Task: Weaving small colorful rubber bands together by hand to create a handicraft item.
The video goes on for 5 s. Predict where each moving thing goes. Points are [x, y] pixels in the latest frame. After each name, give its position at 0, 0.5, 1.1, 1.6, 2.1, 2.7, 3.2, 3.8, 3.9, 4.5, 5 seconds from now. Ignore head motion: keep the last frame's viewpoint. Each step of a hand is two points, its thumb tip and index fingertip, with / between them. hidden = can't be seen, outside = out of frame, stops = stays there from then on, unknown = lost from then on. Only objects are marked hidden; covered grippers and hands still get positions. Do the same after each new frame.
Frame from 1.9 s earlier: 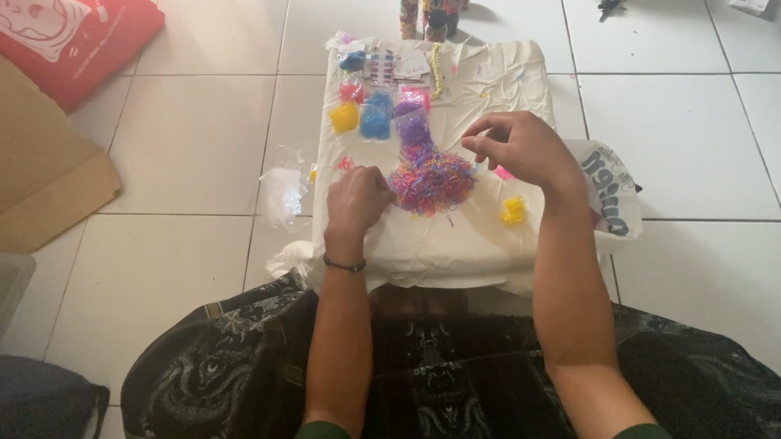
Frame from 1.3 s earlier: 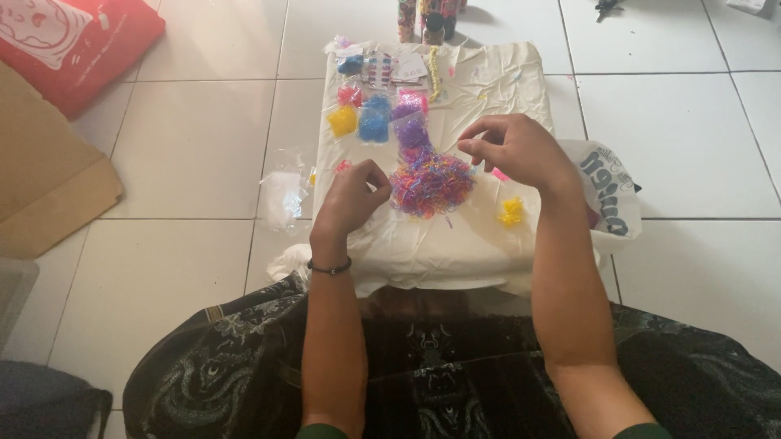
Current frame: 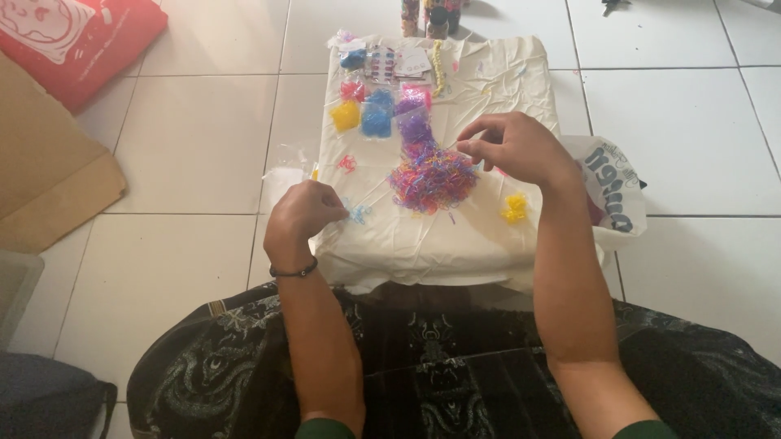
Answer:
small blue rubber band: hidden hidden hidden hidden hidden hidden hidden [427, 166] [432, 165] [427, 170] [414, 180]
left hand: [337, 218]/[339, 212] [368, 184]/[365, 179] [384, 182]/[388, 176] [360, 184]/[360, 181] [355, 202]/[357, 197] [389, 198]/[389, 194] [399, 190]/[400, 186] [421, 168]/[418, 164] [421, 177]/[421, 169] [421, 174]/[419, 171] [415, 189]/[410, 183]
right hand: [466, 147]/[461, 140] [467, 145]/[462, 138] [468, 147]/[463, 140] [471, 145]/[466, 139] [469, 147]/[464, 141] [470, 145]/[464, 139] [470, 146]/[465, 139] [442, 173]/[438, 171] [449, 166]/[445, 164] [439, 176]/[436, 175] [424, 189]/[420, 186]

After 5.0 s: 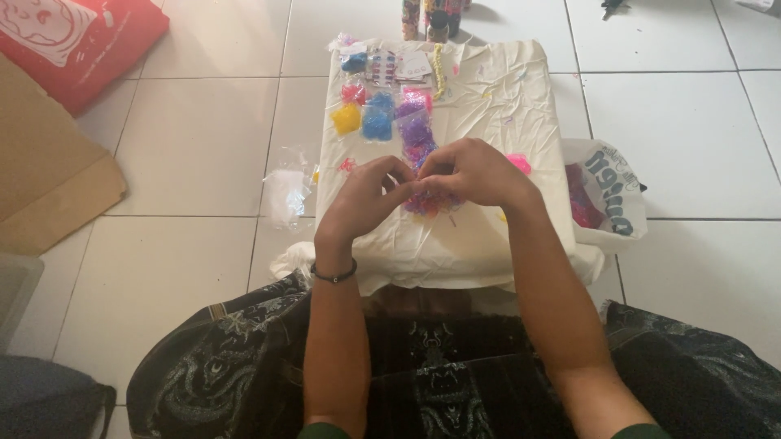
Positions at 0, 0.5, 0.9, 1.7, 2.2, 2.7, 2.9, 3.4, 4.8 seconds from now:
small blue rubber band: [417, 182] [385, 195] [353, 217] hidden hidden hidden hidden hidden hidden
small blue rubber band: hidden hidden hidden hidden [440, 159] [441, 152] [439, 155] [361, 216] hidden
left hand: [418, 191]/[413, 185] [380, 199]/[379, 195] [346, 218]/[340, 216] [415, 177]/[409, 173] [439, 170]/[433, 162] [441, 159]/[442, 161] [436, 160]/[441, 163] [355, 216]/[355, 211] [393, 183]/[392, 178]
right hand: [427, 191]/[423, 188] [426, 187]/[422, 182] [436, 183]/[429, 174] [447, 175]/[449, 173] [451, 163]/[446, 161] [448, 156]/[443, 155] [446, 157]/[440, 155] [454, 151]/[448, 148] [453, 165]/[448, 160]

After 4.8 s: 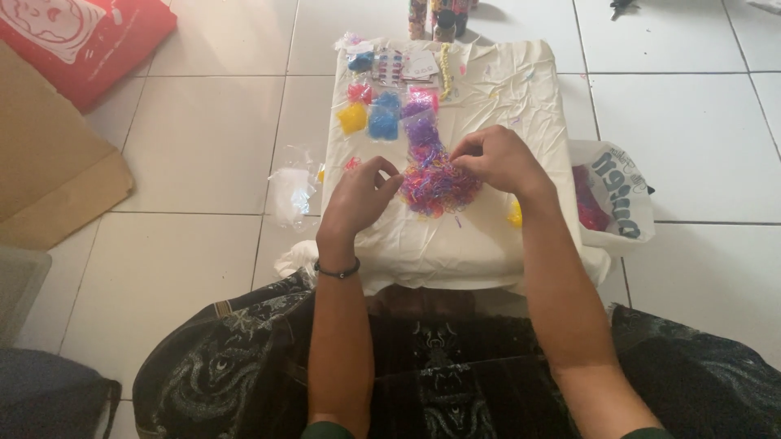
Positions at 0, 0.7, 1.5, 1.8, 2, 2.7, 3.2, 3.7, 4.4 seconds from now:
small blue rubber band: hidden [449, 162] [441, 157] [437, 155] [434, 154] [357, 213] hidden hidden hidden
left hand: [398, 182]/[396, 178] [449, 173]/[443, 160] [444, 169]/[441, 158] [442, 164]/[432, 154] [435, 164]/[428, 156] [347, 215]/[351, 209] [367, 191]/[359, 193] [402, 195]/[396, 194] [426, 200]/[422, 188]
right hand: [458, 166]/[452, 161] [462, 163]/[453, 156] [455, 160]/[446, 152] [452, 159]/[441, 150] [446, 159]/[438, 152] [442, 159]/[440, 148] [446, 176]/[445, 154] [454, 184]/[446, 181] [456, 174]/[444, 169]

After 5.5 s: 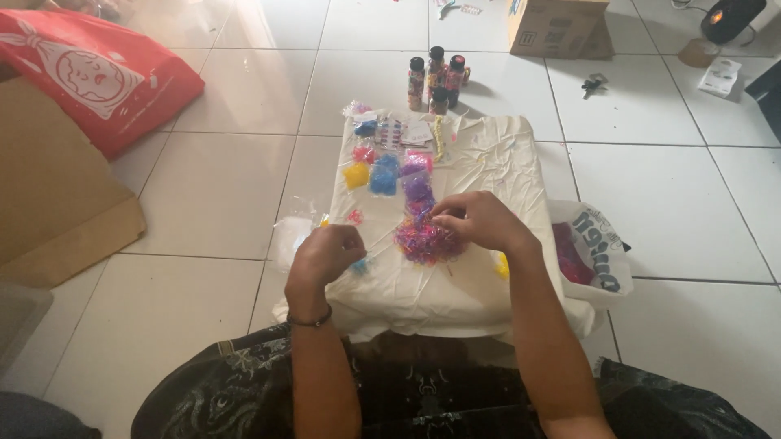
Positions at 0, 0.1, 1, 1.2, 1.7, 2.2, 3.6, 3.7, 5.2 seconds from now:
left hand: [359, 255]/[360, 250] [350, 262]/[349, 256] [384, 239]/[383, 233] [399, 242]/[398, 232] [410, 242]/[414, 235] [426, 232]/[427, 215] [445, 232]/[441, 225] [443, 232]/[439, 227] [363, 262]/[362, 255]
right hand: [438, 221]/[430, 215] [440, 221]/[431, 213] [440, 232]/[436, 225] [446, 232]/[441, 226] [452, 228]/[445, 222] [467, 229]/[465, 227] [456, 216]/[453, 219] stops

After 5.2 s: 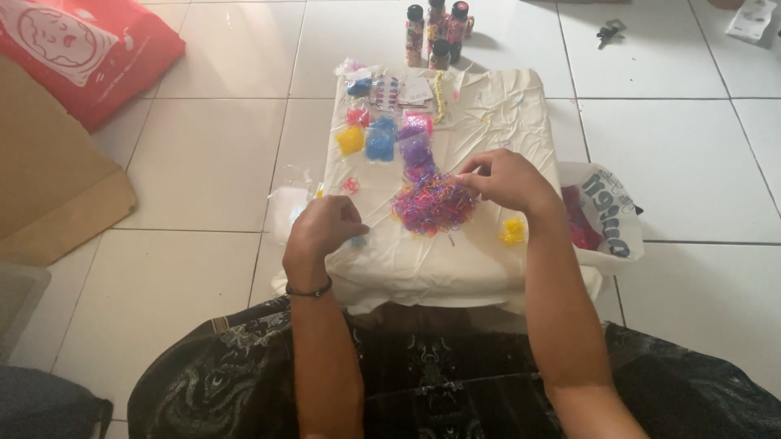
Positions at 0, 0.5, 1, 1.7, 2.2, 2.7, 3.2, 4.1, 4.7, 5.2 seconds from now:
small pink rubber band: hidden hidden hidden [391, 181] [381, 195] [344, 183] hidden hidden hidden hidden
left hand: [360, 231]/[359, 224] [391, 191]/[395, 184] [394, 198]/[393, 194] [388, 183]/[387, 179] [380, 197]/[377, 193] [339, 187]/[337, 183] [337, 184]/[334, 172] [391, 199]/[391, 193] [378, 188]/[377, 185] [416, 189]/[419, 177]
right hand: [463, 179]/[460, 182] [455, 182]/[454, 180] [457, 181]/[453, 178] [460, 177]/[456, 176] [454, 179]/[448, 176] [457, 175]/[451, 172] [461, 175]/[456, 172] [431, 219]/[420, 209] [438, 202]/[427, 190] [432, 195]/[426, 184]

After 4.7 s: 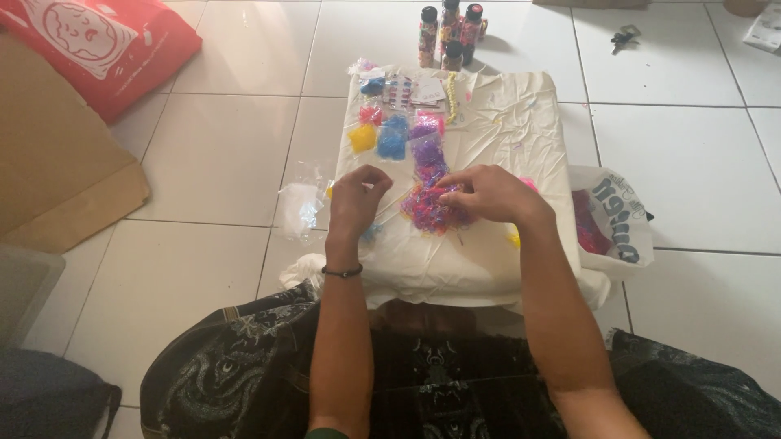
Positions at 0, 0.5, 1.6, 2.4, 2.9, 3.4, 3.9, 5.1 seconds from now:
left hand: [388, 185]/[387, 182] [425, 187]/[429, 175] [354, 180]/[348, 171] [363, 217]/[365, 209] [409, 211]/[408, 199] [423, 218]/[418, 195] [406, 204]/[410, 187] [413, 196]/[420, 181]
right hand: [447, 200]/[437, 188] [442, 193]/[436, 182] [455, 178]/[448, 170] [454, 182]/[450, 176] [461, 189]/[457, 187] [450, 206]/[445, 183] [453, 199]/[443, 180] [447, 191]/[451, 188]

